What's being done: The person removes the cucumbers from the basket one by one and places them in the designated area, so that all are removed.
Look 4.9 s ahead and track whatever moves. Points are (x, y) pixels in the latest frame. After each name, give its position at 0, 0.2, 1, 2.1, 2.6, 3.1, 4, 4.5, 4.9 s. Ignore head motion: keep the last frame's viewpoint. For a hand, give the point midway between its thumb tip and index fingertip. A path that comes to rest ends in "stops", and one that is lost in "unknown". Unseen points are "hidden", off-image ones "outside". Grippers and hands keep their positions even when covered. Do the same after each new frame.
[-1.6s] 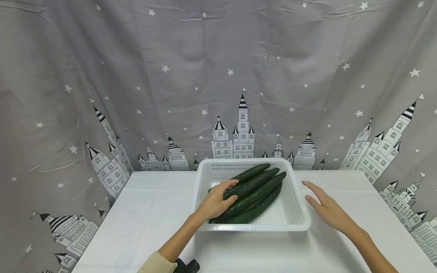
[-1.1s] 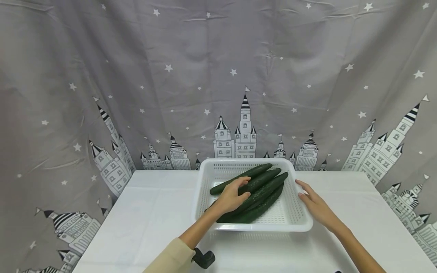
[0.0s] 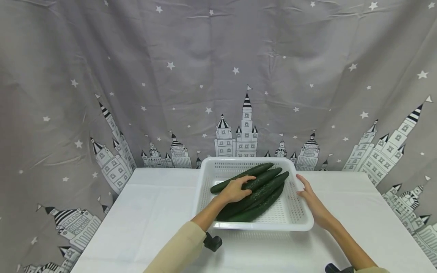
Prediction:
dark green cucumber: (247, 189) (248, 189) (239, 178) (175, 186) (169, 203) (168, 209) (169, 210) (170, 210) (174, 211)
left hand: (245, 184) (245, 184) (237, 169) (174, 169) (166, 187) (165, 192) (167, 194) (168, 194) (172, 193)

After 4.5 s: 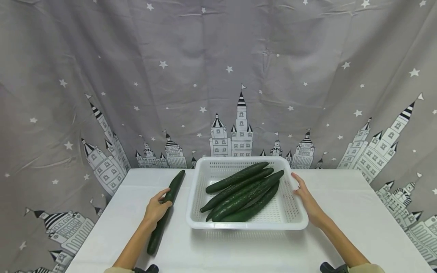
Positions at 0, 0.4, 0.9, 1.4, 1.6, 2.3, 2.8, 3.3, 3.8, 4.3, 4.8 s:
dark green cucumber: (249, 196) (249, 196) (249, 196) (249, 196) (249, 196) (252, 195) (251, 188) (236, 175) (205, 169) (171, 178) (158, 196)
left hand: (162, 195) (166, 194) (191, 177) (238, 188) (245, 189) (247, 192) (246, 185) (236, 168) (204, 159) (169, 165) (156, 181)

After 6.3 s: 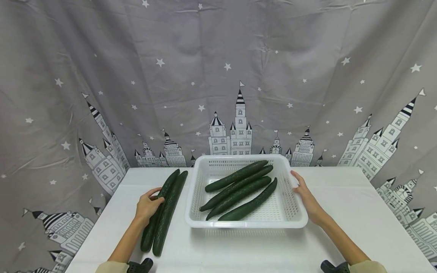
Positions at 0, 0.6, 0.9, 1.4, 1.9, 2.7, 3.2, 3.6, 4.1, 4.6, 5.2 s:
dark green cucumber: (253, 206) (253, 206) (253, 206) (253, 206) (253, 206) (253, 205) (253, 205) (252, 203) (245, 193) (226, 174) (179, 174)
left hand: (155, 193) (155, 192) (157, 184) (192, 176) (226, 183) (247, 202) (249, 204) (248, 202) (245, 188) (225, 168) (177, 167)

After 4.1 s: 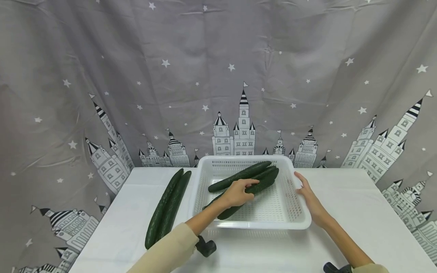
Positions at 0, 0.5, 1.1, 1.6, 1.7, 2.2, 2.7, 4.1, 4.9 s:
dark green cucumber: (249, 193) (229, 174) (183, 174) (158, 188) (157, 191) (152, 200) (152, 202) stops
left hand: (248, 189) (228, 167) (180, 166) (156, 177) (154, 180) (151, 188) (151, 190) (151, 186) (210, 160)

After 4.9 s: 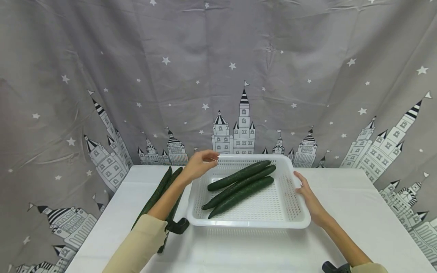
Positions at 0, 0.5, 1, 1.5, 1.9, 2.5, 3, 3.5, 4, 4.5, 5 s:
dark green cucumber: (239, 175) (239, 175) (239, 175) (240, 174) (237, 164) (212, 153) (179, 158) (154, 176) (143, 196) (143, 200) (142, 201)
left hand: (210, 159) (231, 161) (238, 170) (238, 170) (237, 158) (212, 144) (179, 148) (153, 163) (143, 182) stops

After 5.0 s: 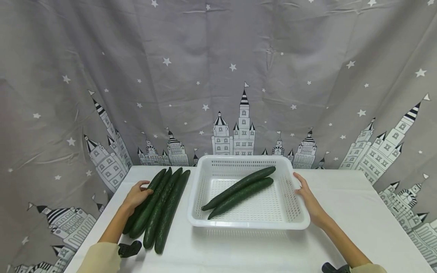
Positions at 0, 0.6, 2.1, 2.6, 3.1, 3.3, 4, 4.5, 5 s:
dark green cucumber: (238, 185) (238, 185) (238, 185) (238, 185) (238, 183) (237, 181) (227, 162) (197, 156) (164, 160)
left hand: (143, 186) (176, 166) (239, 173) (240, 179) (240, 177) (241, 174) (233, 152) (201, 144) (165, 147)

